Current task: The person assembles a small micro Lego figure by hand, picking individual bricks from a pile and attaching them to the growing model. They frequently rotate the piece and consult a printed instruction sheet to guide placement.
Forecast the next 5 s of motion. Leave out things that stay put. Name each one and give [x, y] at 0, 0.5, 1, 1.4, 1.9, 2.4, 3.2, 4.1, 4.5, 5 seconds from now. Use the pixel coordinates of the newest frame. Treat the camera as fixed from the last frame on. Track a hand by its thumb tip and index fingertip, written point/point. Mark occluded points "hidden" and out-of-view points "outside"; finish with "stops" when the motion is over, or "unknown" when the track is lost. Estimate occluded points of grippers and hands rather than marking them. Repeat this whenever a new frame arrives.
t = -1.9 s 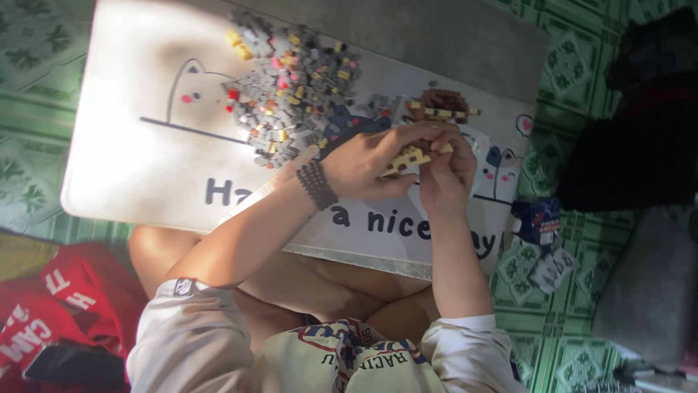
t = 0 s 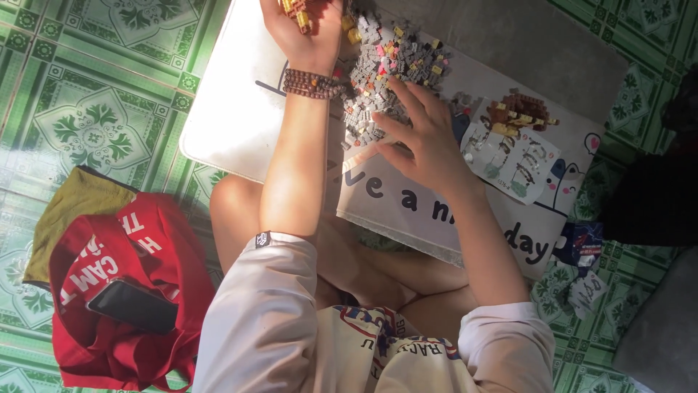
brown and yellow brick monkey, upper head section: hidden outside outside outside [569, 86] [528, 148] [531, 140] [515, 135] [509, 136] [509, 137]
right hand: [378, 144]/[372, 119] [367, 135]/[365, 147] [389, 131]/[390, 127] [370, 135]/[370, 143] [580, 110]/[583, 104] [567, 139]/[573, 134] [556, 145]/[558, 140] [538, 134]/[537, 128] stops

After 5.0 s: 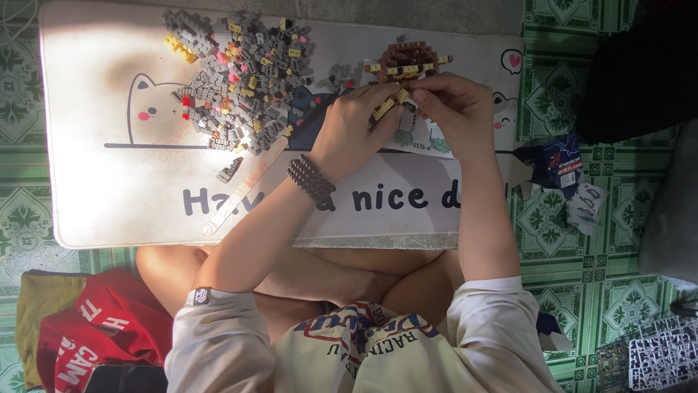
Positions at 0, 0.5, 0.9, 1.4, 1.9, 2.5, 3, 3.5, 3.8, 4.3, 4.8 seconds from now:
brown and yellow brick monkey, upper head section: [389, 104] [389, 104] [391, 102] [394, 105] [399, 110] [421, 88] [390, 49] [406, 68] [414, 77] [407, 68] [398, 57]
brown and yellow brick monkey, lower body section: [408, 62] [408, 62] [408, 62] [408, 62] [408, 62] [408, 62] [408, 62] [411, 91] [419, 96] [412, 91] [405, 80]
left hand: [398, 105]/[401, 88] [394, 108]/[399, 90] [395, 108]/[399, 87] [402, 109]/[407, 91] [408, 116]/[404, 88] [404, 109]/[402, 68] [370, 70]/[364, 37] [386, 85]/[385, 52] [401, 97]/[401, 61] [397, 95]/[397, 52] [383, 72]/[384, 39]
right hand: [417, 90]/[413, 86] [413, 93]/[410, 89] [415, 94]/[414, 88] [427, 95]/[418, 76] [429, 95]/[412, 90] [475, 72]/[459, 57] [412, 91]/[475, 18] [417, 88]/[449, 43] [429, 85]/[441, 43] [418, 89]/[416, 52] [408, 102]/[413, 45]

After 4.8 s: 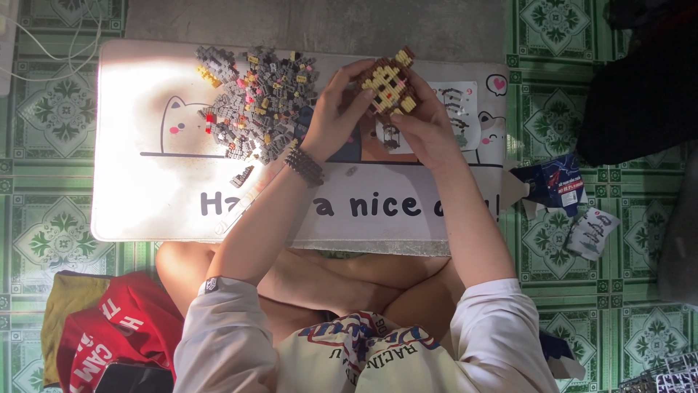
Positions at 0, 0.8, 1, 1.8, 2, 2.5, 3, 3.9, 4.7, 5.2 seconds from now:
brown and yellow brick monkey, upper head section: [383, 77] [375, 75] [367, 76] [354, 56] [359, 59] [362, 63] [368, 70] [375, 77] [366, 65] [359, 54]
brown and yellow brick monkey, lower body section: [397, 100] [388, 98] [367, 106] [380, 91] [380, 92] [387, 93] [388, 96] [390, 102] [376, 102] [449, 65]
left hand: [370, 90]/[371, 63] [347, 83]/[364, 59] [336, 82]/[358, 61] [327, 71]/[336, 44] [332, 73]/[340, 47] [336, 78]/[344, 48] [344, 82]/[352, 54] [352, 84]/[363, 61] [341, 73]/[352, 52] [333, 67]/[347, 46]
right hand: [394, 116]/[398, 69] [387, 114]/[397, 66] [360, 125]/[370, 78] [373, 116]/[396, 69] [375, 117]/[394, 72] [381, 114]/[399, 73] [379, 115]/[397, 70] [380, 117]/[391, 75] [373, 118]/[373, 87] [461, 78]/[448, 65]

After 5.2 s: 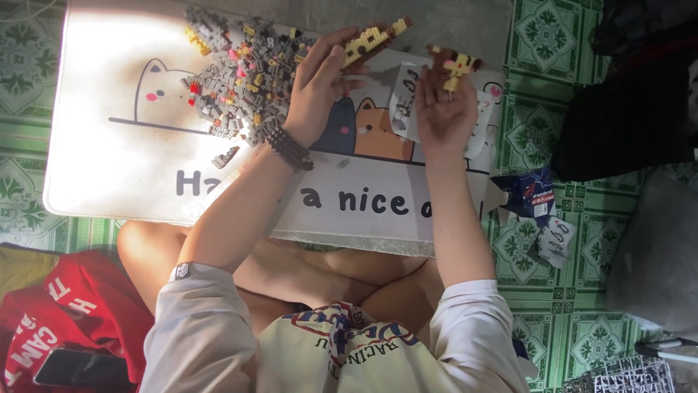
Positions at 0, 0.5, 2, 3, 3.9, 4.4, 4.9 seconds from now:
brown and yellow brick monkey, upper head section: [369, 43] [371, 58] [374, 55] [372, 55] [391, 67] stops
brown and yellow brick monkey, lower body section: [453, 68] [452, 73] [437, 96] [430, 99] [392, 98] stops
printed instruction sheet with monkey picture: [436, 109] [436, 109] [361, 151] [373, 159] [362, 160] stops
left hand: [340, 52]/[356, 32] [347, 65]/[359, 56] [348, 67]/[360, 53] [349, 66]/[358, 44] [364, 75]/[377, 49] [364, 77]/[384, 55] [364, 79]/[386, 57]
right hand: [464, 82]/[450, 67] [462, 87]/[452, 69] [463, 104]/[425, 85] [451, 109]/[422, 95] [392, 107]/[400, 70] [393, 107]/[399, 73] [392, 108]/[394, 72]

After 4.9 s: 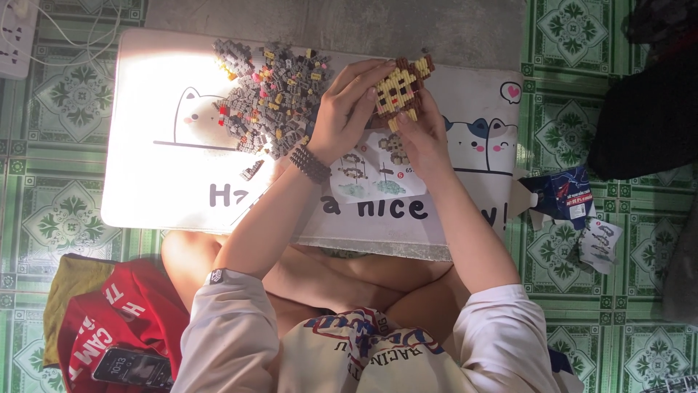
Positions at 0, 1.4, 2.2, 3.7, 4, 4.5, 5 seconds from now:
brown and yellow brick monkey, upper head section: [398, 79] [395, 80] [403, 92] [417, 77] [407, 84] [423, 93] [433, 112]
brown and yellow brick monkey, lower body section: [401, 107] [401, 107] [406, 118] [418, 107] [409, 114] [422, 123] [433, 141]
left hand: [371, 89]/[391, 67] [376, 102]/[386, 67] [384, 112]/[398, 79] [378, 95]/[381, 69] [397, 113]/[396, 69] [407, 121]/[409, 91] [417, 172]/[419, 97]
right hand: [402, 114]/[403, 80] [434, 89]/[420, 78] [439, 100]/[432, 82] [454, 93]/[451, 73] [442, 97]/[436, 78] [461, 99]/[429, 75] [503, 108]/[446, 98]

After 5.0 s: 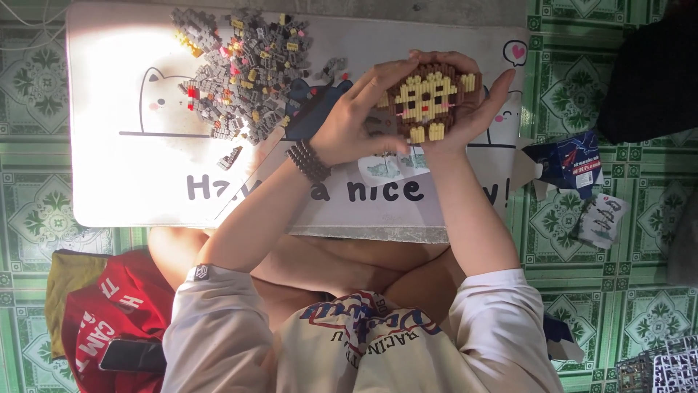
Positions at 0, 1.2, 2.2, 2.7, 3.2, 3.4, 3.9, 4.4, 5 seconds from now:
brown and yellow brick monkey, upper head section: [425, 84] [416, 76] [404, 54] [388, 37] [383, 40] [386, 47] [398, 67] [396, 65] [392, 50]
brown and yellow brick monkey, lower body section: [426, 118] [415, 109] [406, 88] [393, 74] [386, 80] [401, 82] [385, 101] [384, 100] [384, 85]
left hand: [409, 154]/[409, 66] [412, 124]/[403, 64] [384, 102]/[378, 62] [372, 74]/[369, 69] [394, 87]/[365, 65] [396, 93]/[388, 67] [396, 91]/[394, 56] [400, 96]/[393, 45] [401, 92]/[376, 34]
right hand: [507, 76]/[439, 67] [478, 103]/[435, 66] [475, 46]/[445, 23] [473, 52]/[462, 51] [402, 63]/[400, 37] [394, 86]/[397, 35] [390, 94]/[374, 63] [390, 93]/[372, 70] [398, 94]/[383, 59]

